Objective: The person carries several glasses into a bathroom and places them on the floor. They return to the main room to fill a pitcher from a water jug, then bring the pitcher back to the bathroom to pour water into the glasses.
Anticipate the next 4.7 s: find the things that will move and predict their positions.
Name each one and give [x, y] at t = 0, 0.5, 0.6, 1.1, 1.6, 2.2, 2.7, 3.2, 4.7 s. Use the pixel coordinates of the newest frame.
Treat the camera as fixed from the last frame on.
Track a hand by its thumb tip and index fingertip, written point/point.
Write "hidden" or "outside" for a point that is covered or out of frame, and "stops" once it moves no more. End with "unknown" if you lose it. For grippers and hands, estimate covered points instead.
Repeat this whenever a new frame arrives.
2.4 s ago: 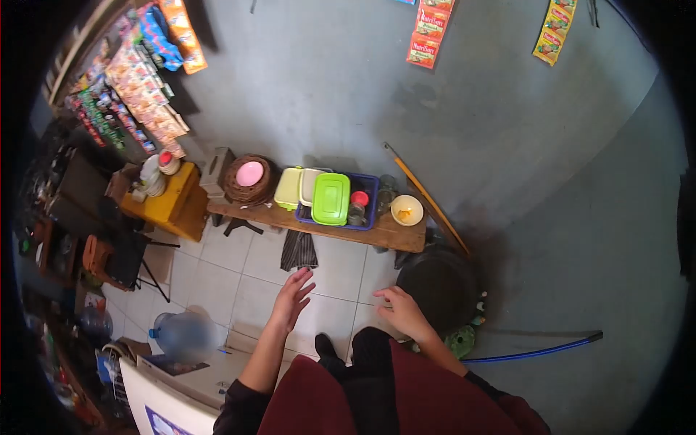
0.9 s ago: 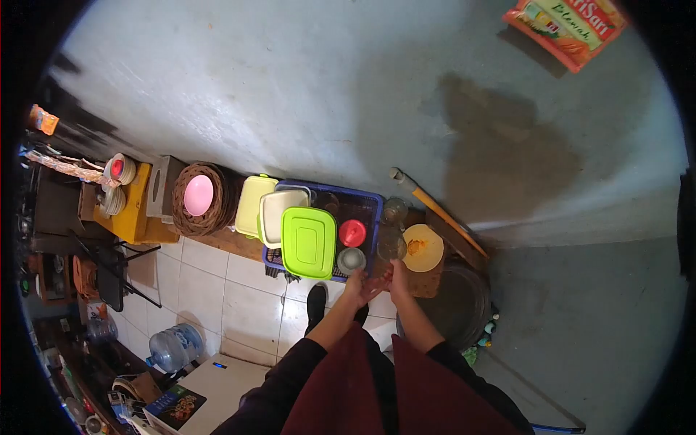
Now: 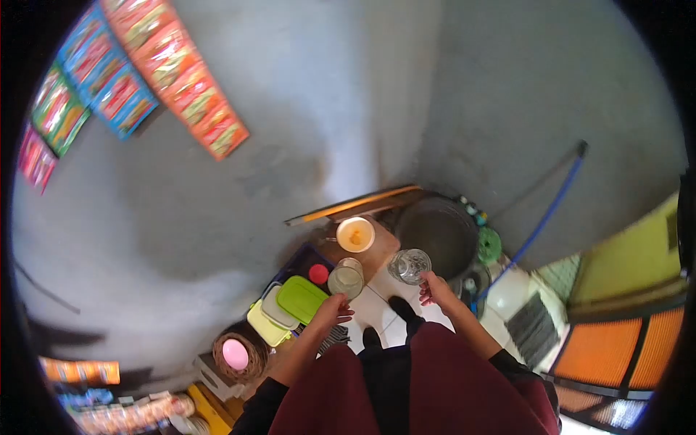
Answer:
frosted glass mug: [346, 279] [488, 297] [514, 303] [593, 324] [627, 287] [631, 240] [621, 210] [585, 200] [579, 184]
clear patterned glass mug: [410, 266] [530, 331] [549, 339] [603, 357] [636, 313] [642, 258] [634, 220] [591, 210] [582, 190]
left hand: [344, 293]/[344, 304] [472, 306]/[463, 315] [498, 310]/[489, 318] [583, 325]/[577, 330] [621, 288]/[616, 291] [628, 242]/[626, 247] [619, 213]/[619, 217] [585, 203]/[583, 208] [579, 181]/[574, 182]
right hand: [422, 273]/[421, 288] [521, 341]/[509, 350] [538, 350]/[525, 357] [589, 367]/[580, 370] [626, 324]/[619, 328] [637, 265]/[633, 272] [631, 225]/[630, 233] [590, 212]/[587, 217] [588, 196]/[587, 199]

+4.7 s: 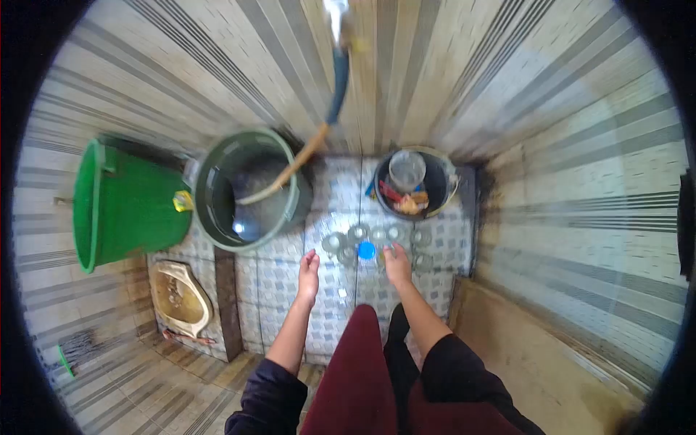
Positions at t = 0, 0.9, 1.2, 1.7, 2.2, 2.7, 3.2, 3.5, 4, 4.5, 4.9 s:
right hand: [386, 247]/[396, 243] outside outside outside unknown

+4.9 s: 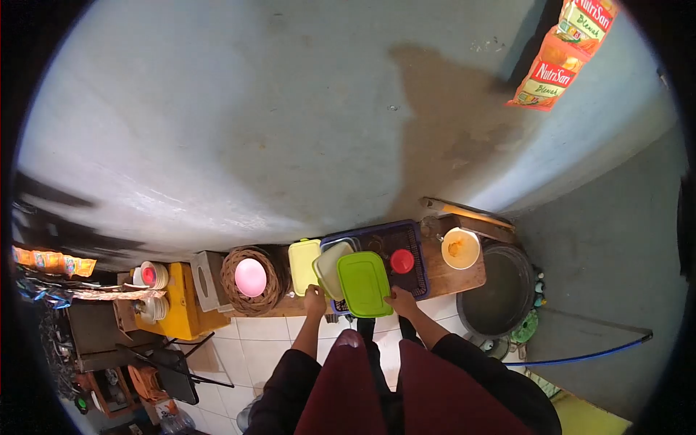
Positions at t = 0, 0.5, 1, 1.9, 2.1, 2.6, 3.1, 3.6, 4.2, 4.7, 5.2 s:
container with bright green lid: [364, 284] [393, 284] [501, 330] outside outside outside outside [603, 415] [583, 389] [568, 383] [557, 381]
container with cream lid: [332, 269] [332, 269] [398, 276] outside outside outside [583, 428] [599, 401] [582, 378] [566, 373] [563, 372]
left hand: [322, 287]/[318, 290] [316, 274]/[308, 271] [371, 282]/[379, 274] outside outside outside [584, 430]/[581, 427] [601, 402]/[601, 394] [583, 377]/[583, 370] [566, 375]/[566, 369] [563, 374]/[559, 372]
right hand: [385, 300]/[393, 296] [408, 304]/[410, 305] [485, 356]/[481, 350] outside outside outside outside [598, 422]/[596, 420] [583, 395]/[582, 398] [569, 391]/[569, 392] [559, 389]/[558, 391]

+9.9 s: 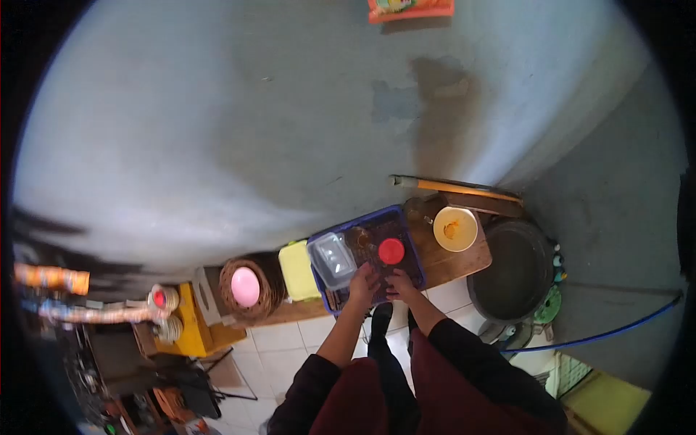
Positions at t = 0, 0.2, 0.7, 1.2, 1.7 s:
mug with red lid: [390, 251] [390, 251] [394, 253] [400, 272] [518, 419]
glass mug with brown residue: [359, 238] [359, 238] [354, 242] [336, 255] [479, 353]
left hand: [366, 267]/[369, 264] [368, 246]/[377, 249] [359, 244]/[365, 254] [321, 264]/[329, 272] [465, 353]/[451, 360]
right hand: [385, 278]/[391, 271] [383, 266]/[384, 264] [387, 267]/[387, 268] [403, 290]/[401, 296] [498, 430]/[491, 421]

